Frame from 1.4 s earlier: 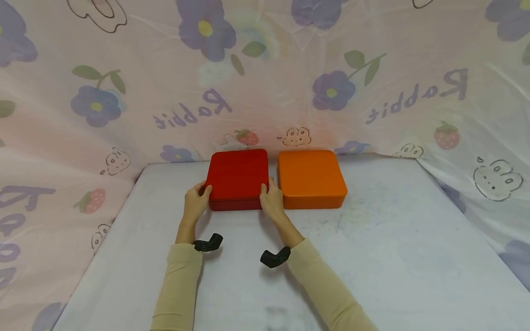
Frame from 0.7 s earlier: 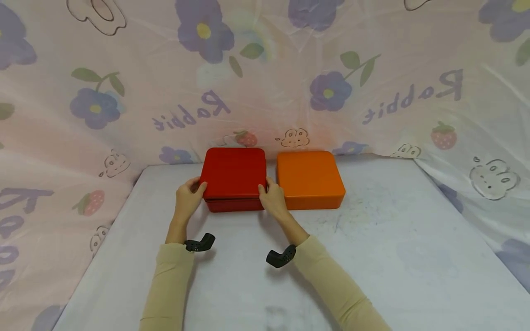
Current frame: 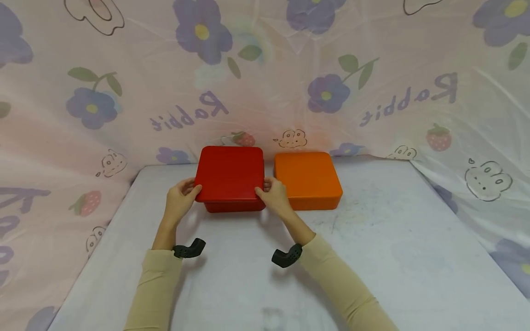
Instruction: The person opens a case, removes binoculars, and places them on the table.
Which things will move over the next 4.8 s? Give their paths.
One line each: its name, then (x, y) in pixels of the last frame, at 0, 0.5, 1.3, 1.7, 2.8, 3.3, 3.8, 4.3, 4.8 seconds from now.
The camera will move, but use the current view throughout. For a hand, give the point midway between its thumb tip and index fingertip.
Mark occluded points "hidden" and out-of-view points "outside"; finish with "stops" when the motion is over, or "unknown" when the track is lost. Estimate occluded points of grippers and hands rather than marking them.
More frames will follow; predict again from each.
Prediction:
red square lid: (230, 173) (229, 175) (225, 184) (222, 188) (213, 201) (208, 207) (201, 213) (195, 218) (188, 223)
left hand: (199, 182) (197, 185) (192, 192) (188, 195) (178, 207) (172, 211) (165, 218) (158, 222) (151, 227)
right hand: (260, 185) (260, 185) (257, 195) (255, 201) (247, 217) (240, 222) (234, 229) (229, 229) (226, 232)

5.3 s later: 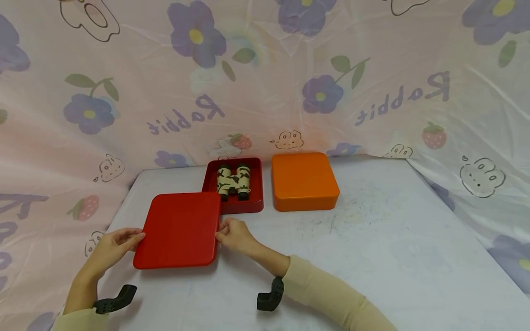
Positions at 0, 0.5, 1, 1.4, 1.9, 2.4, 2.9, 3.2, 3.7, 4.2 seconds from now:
red square lid: (180, 229) (174, 234) (168, 239) (163, 243) (162, 247) (159, 251) (156, 253) stops
left hand: (142, 236) (136, 241) (130, 245) (126, 248) (124, 253) (122, 255) (121, 258) stops
right hand: (218, 236) (211, 240) (206, 245) (202, 249) (199, 253) (195, 257) (191, 261) stops

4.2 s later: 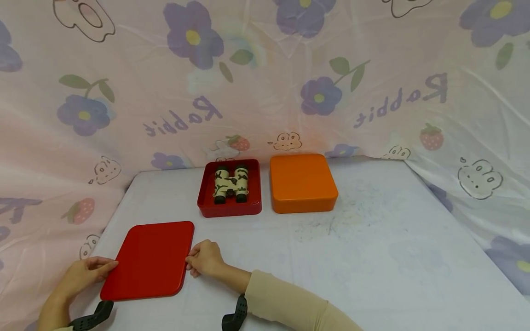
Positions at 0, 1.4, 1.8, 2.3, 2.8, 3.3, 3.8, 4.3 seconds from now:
left hand: (115, 266) (153, 226) (162, 217) (180, 204) (195, 195) (207, 191) (210, 185) (213, 179)
right hand: (186, 264) (203, 234) (210, 222) (221, 208) (227, 199) (235, 191) (243, 183) (244, 180)

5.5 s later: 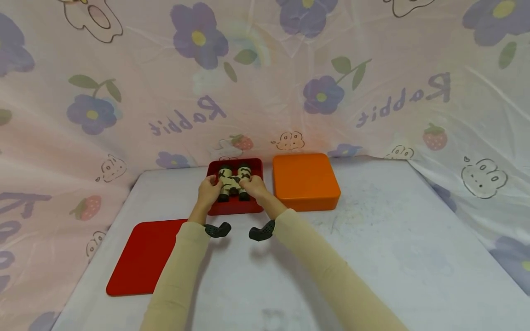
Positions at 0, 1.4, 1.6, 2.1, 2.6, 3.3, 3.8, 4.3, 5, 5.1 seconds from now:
camouflage binoculars: (234, 182) (235, 182) (235, 182) (236, 181) (235, 175) (234, 172) (232, 171) (233, 171) (235, 175) (235, 176)
right hand: (245, 185) (243, 186) (244, 186) (242, 183) (244, 177) (245, 173) (247, 171) (250, 171) (254, 174) (254, 174)

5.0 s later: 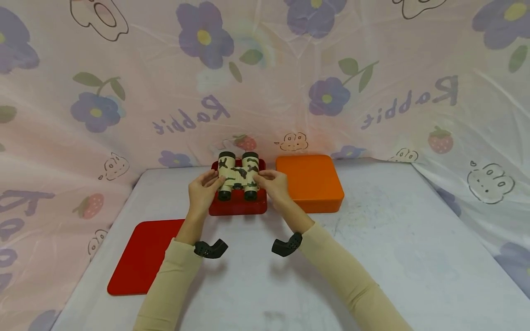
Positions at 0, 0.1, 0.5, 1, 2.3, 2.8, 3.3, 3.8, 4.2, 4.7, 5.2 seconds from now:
camouflage binoculars: (238, 176) (239, 177) (237, 180) (236, 183) (235, 195) (234, 204) (235, 219) (235, 231) (234, 237) (233, 247) (232, 250)
left hand: (221, 173) (220, 174) (219, 177) (217, 181) (217, 192) (216, 202) (217, 216) (217, 228) (217, 234) (217, 244) (216, 248)
right hand: (257, 175) (257, 175) (257, 177) (257, 181) (257, 192) (256, 201) (256, 218) (256, 229) (254, 237) (253, 247) (252, 249)

